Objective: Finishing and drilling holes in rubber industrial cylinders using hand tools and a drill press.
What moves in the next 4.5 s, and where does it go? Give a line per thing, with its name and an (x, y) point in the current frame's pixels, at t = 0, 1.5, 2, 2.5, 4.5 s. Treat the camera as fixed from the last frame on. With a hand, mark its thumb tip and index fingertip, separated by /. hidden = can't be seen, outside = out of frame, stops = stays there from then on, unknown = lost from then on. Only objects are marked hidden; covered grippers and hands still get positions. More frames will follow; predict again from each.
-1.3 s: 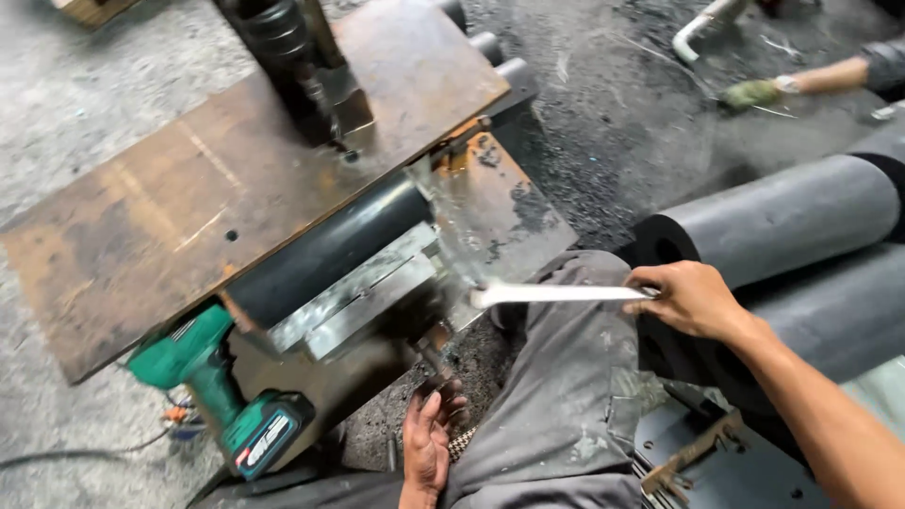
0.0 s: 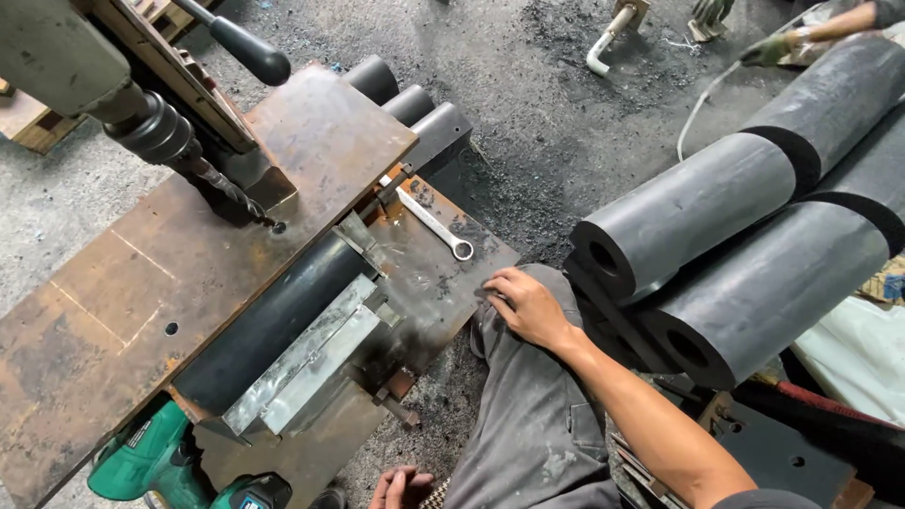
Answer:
drill press feed lever with black grip: (243, 47) (243, 47) (243, 47) (243, 47) (328, 81)
right hand: (490, 298)/(489, 288) (482, 311)/(487, 303) (501, 277)/(506, 276) (473, 294)/(479, 291) (630, 234)/(619, 244)

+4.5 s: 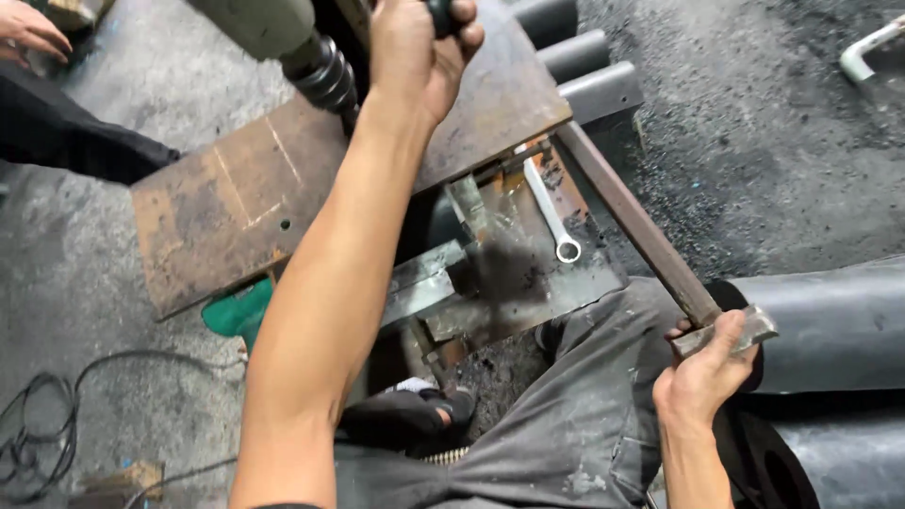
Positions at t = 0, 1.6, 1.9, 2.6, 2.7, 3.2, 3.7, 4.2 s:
hammer with rusty steel handle: (658, 252) (576, 198) (563, 200) (572, 211) (572, 211) (569, 213) (563, 220) (563, 223)
drill press feed lever with black grip: (440, 17) hidden (460, 31) outside outside outside outside (402, 25)
right hand: (740, 313)/(720, 314) (600, 237)/(619, 240) (587, 243)/(618, 233) (590, 253)/(611, 239) (591, 255)/(612, 242) (587, 254)/(609, 241) (586, 263)/(604, 249) (581, 264)/(601, 250)

